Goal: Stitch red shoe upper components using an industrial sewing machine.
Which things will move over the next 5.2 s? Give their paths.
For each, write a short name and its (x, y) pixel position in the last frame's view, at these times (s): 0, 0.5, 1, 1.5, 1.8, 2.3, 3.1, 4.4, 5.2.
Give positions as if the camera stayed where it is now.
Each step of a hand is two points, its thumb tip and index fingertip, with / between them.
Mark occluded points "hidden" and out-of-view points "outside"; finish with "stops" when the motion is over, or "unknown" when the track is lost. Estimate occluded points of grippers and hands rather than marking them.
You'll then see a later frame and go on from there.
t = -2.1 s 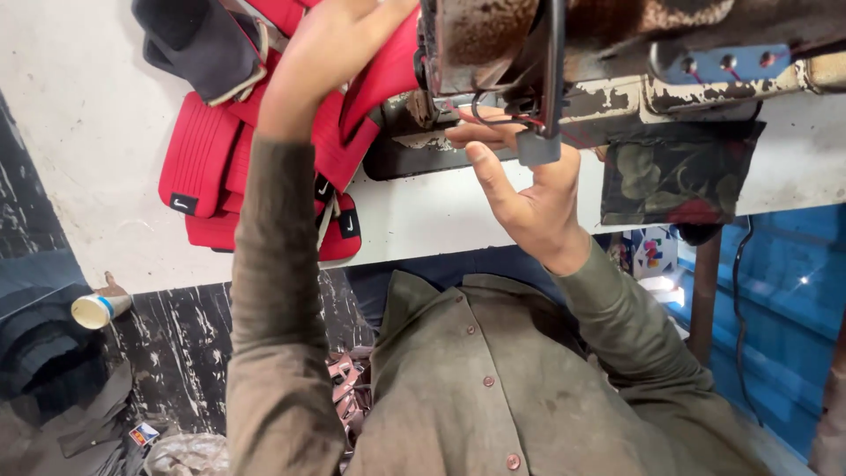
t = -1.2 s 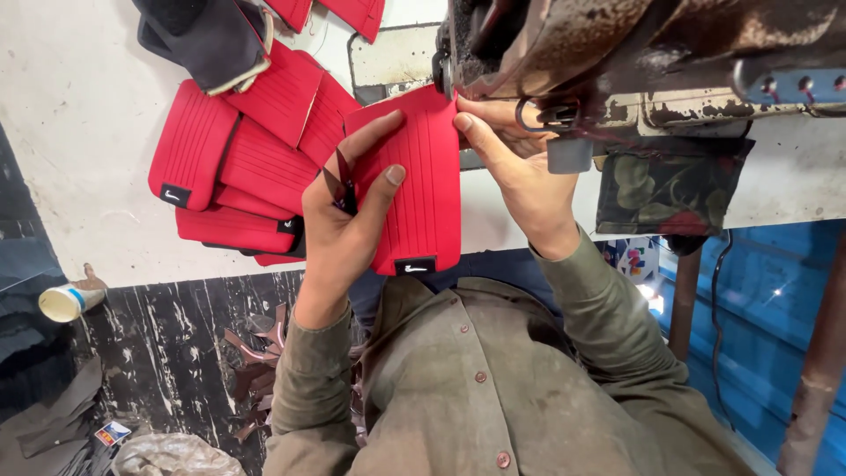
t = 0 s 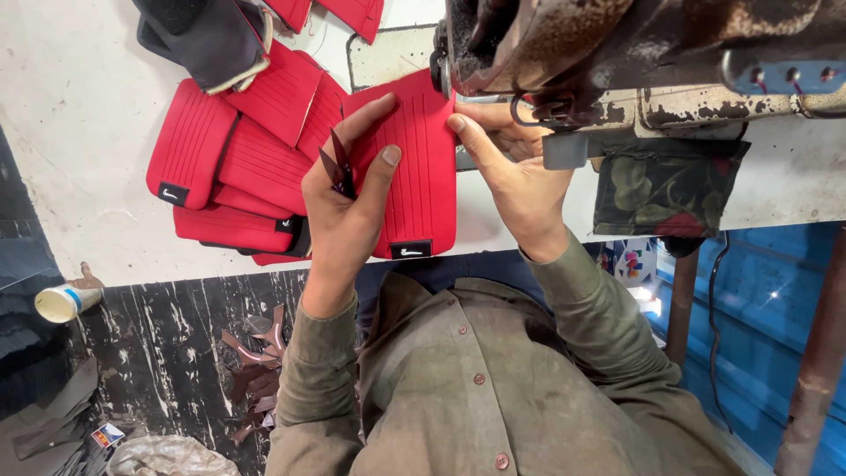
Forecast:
red ribbed shoe tongue with black label: (407, 164) (487, 169) (522, 156) (523, 148) (524, 132) (518, 118) outside (399, 15) outside
purple thread snips: (338, 172) (356, 165) (396, 207) (393, 196) (393, 176) (392, 132) (392, 84) (384, 129) (386, 113)
left hand: (395, 149)/(384, 101) (414, 150)/(405, 101) (441, 185)/(425, 136) (439, 177)/(423, 124) (438, 161)/(423, 109) (436, 119)/(425, 66) (428, 81)/(424, 20) (431, 92)/(416, 70) (426, 74)/(414, 55)
right hand: (462, 124)/(461, 104) (534, 169)/(541, 156) (548, 196)/(584, 143) (548, 184)/(583, 131) (552, 174)/(589, 118) (567, 139)/(596, 92) (574, 109)/(574, 106) (495, 143)/(472, 100) (496, 140)/(478, 95)

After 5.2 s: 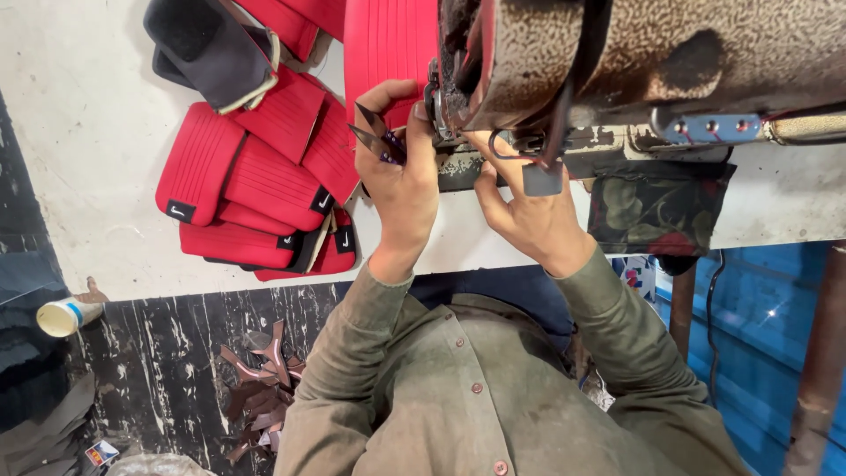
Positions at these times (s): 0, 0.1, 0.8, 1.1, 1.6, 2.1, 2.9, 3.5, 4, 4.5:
red ribbed shoe tongue with black label: (394, 42) (392, 43) (368, 144) (375, 150) (377, 135) (381, 131) (345, 201) (381, 141) (378, 148) (381, 149)
purple thread snips: (383, 143) (382, 139) (378, 216) (387, 218) (388, 203) (376, 193) (369, 276) (405, 216) stops
left hand: (421, 108)/(410, 91) (422, 107)/(411, 88) (420, 189)/(404, 156) (425, 195)/(414, 159) (428, 180)/(417, 144) (418, 173)/(407, 134) (402, 241)/(393, 219) (439, 184)/(429, 149) stops
right hand: (487, 168)/(468, 128) (489, 169)/(468, 128) (493, 171)/(468, 129) (494, 177)/(463, 130) (493, 179)/(473, 138) (582, 204)/(579, 174) (462, 172)/(444, 161) (484, 150)/(477, 123) (479, 161)/(473, 132) (493, 149)/(489, 127)

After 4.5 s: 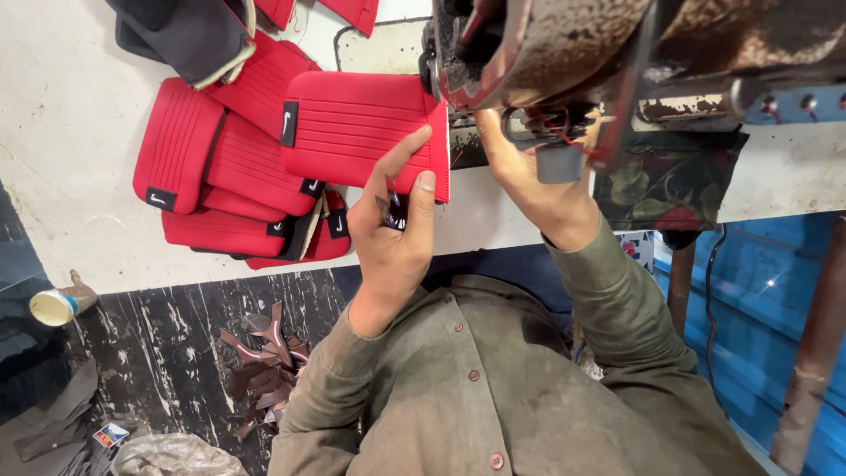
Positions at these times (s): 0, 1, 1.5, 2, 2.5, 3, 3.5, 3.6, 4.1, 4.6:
red ribbed shoe tongue with black label: (365, 131) (367, 124) (366, 106) (341, 100) (354, 89) (363, 83) (352, 110) (357, 110) (362, 104) (361, 91)
purple thread snips: (393, 212) (395, 200) (387, 181) (347, 162) (341, 139) (345, 139) (378, 182) (383, 184) (385, 177) (377, 162)
left hand: (429, 176)/(418, 133) (428, 162)/(417, 117) (426, 151)/(412, 107) (397, 137)/(379, 90) (391, 125)/(381, 77) (395, 124)/(389, 75) (417, 152)/(399, 98) (420, 151)/(400, 96) (421, 144)/(403, 91) (417, 130)/(401, 85)
right hand: (491, 127)/(485, 102) (462, 151)/(477, 131) (454, 148)/(469, 132) (543, 133)/(552, 116) (464, 93)/(484, 46) (479, 89)/(490, 57) (452, 145)/(461, 123) (453, 148)/(463, 123) (457, 147)/(467, 131) (454, 137)/(465, 121)

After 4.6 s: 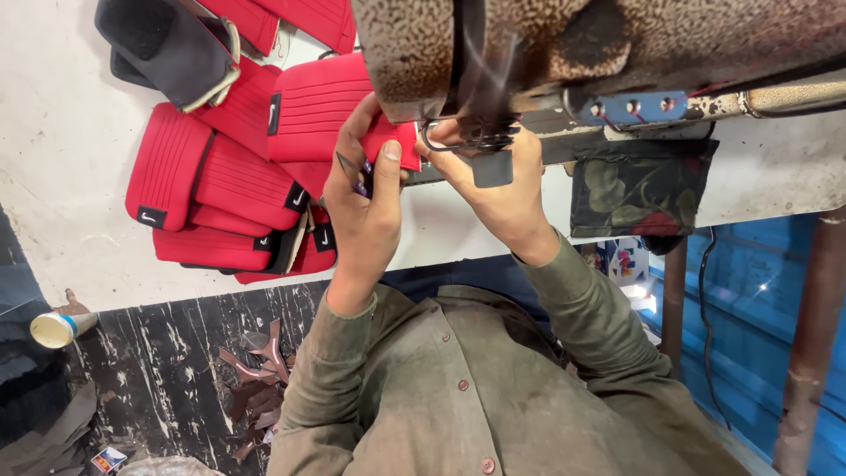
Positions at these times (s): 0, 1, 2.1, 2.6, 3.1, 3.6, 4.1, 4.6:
red ribbed shoe tongue with black label: (338, 111) (336, 82) (320, 67) (361, 82) (453, 192) (461, 181) (479, 184) (484, 168)
purple thread snips: (357, 176) (351, 140) (346, 113) (327, 133) (334, 194) (342, 206) (358, 219) (359, 207)
left hand: (393, 145)/(377, 104) (389, 118)/(384, 77) (380, 90)/(380, 62) (348, 87)/(347, 55) (373, 185)/(379, 159) (375, 187)/(376, 146) (393, 198)/(389, 157) (395, 188)/(390, 145)
right hand: (428, 150)/(438, 134) (424, 138)/(437, 137) (472, 183)/(479, 174) (496, 192)/(500, 186) (496, 206)/(523, 162) (500, 200)/(542, 150) (505, 224)/(535, 178) (508, 198)/(538, 151)

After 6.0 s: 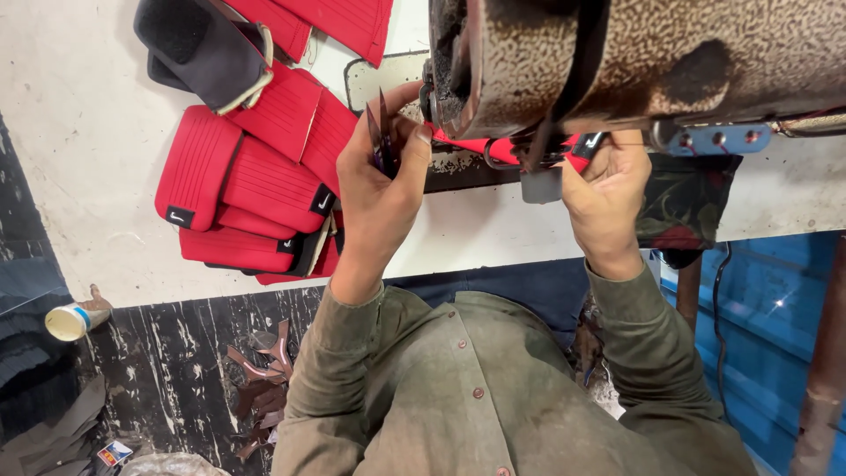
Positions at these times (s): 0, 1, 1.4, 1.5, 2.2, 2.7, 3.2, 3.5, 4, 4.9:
red ribbed shoe tongue with black label: (502, 143) (422, 33) (416, 35) (386, 47) (385, 54) (384, 51) (385, 52) (364, 140) (364, 135) (358, 145)
purple thread snips: (382, 141) (376, 127) (371, 77) (356, 131) (376, 152) (377, 149) (354, 140) (363, 209) (369, 209) (376, 215)
left hand: (422, 131)/(419, 88) (415, 114)/(409, 77) (414, 79)/(399, 29) (407, 99)/(398, 68) (419, 119)/(401, 101) (419, 115)/(400, 96) (385, 106)/(377, 88) (407, 181)/(395, 154) (413, 181)/(409, 154) (420, 183)/(414, 153)
right hand: (552, 155)/(575, 127) (564, 127)/(556, 99) (561, 119)/(551, 121) (545, 130)/(543, 122) (486, 166)/(472, 144) (498, 150)/(464, 127) (470, 143)/(472, 115) (507, 132)/(503, 105) (498, 125)/(489, 93) (501, 119)/(494, 85)

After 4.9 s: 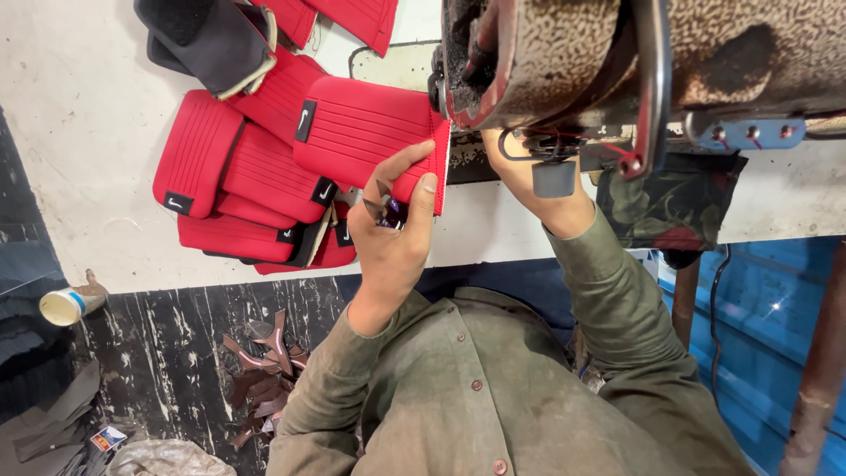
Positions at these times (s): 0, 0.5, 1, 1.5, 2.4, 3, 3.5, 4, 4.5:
purple thread snips: (386, 210) (389, 209) (391, 210) (392, 205) (391, 202) (387, 200) (388, 197) (390, 191) (395, 197)
left hand: (431, 178)/(426, 147) (435, 178)/(430, 145) (438, 177)/(431, 144) (437, 173)/(430, 139) (437, 167)/(430, 134) (432, 164)/(427, 133) (435, 162)/(428, 129) (435, 157)/(426, 124) (438, 162)/(429, 131)
right hand: (513, 114)/(507, 79) (507, 116)/(501, 79) (488, 131)/(499, 130) (494, 132)/(507, 141) (488, 124)/(493, 119) (480, 119)/(494, 110) (494, 118)/(503, 101) (838, 215)/outside (833, 198)/outside

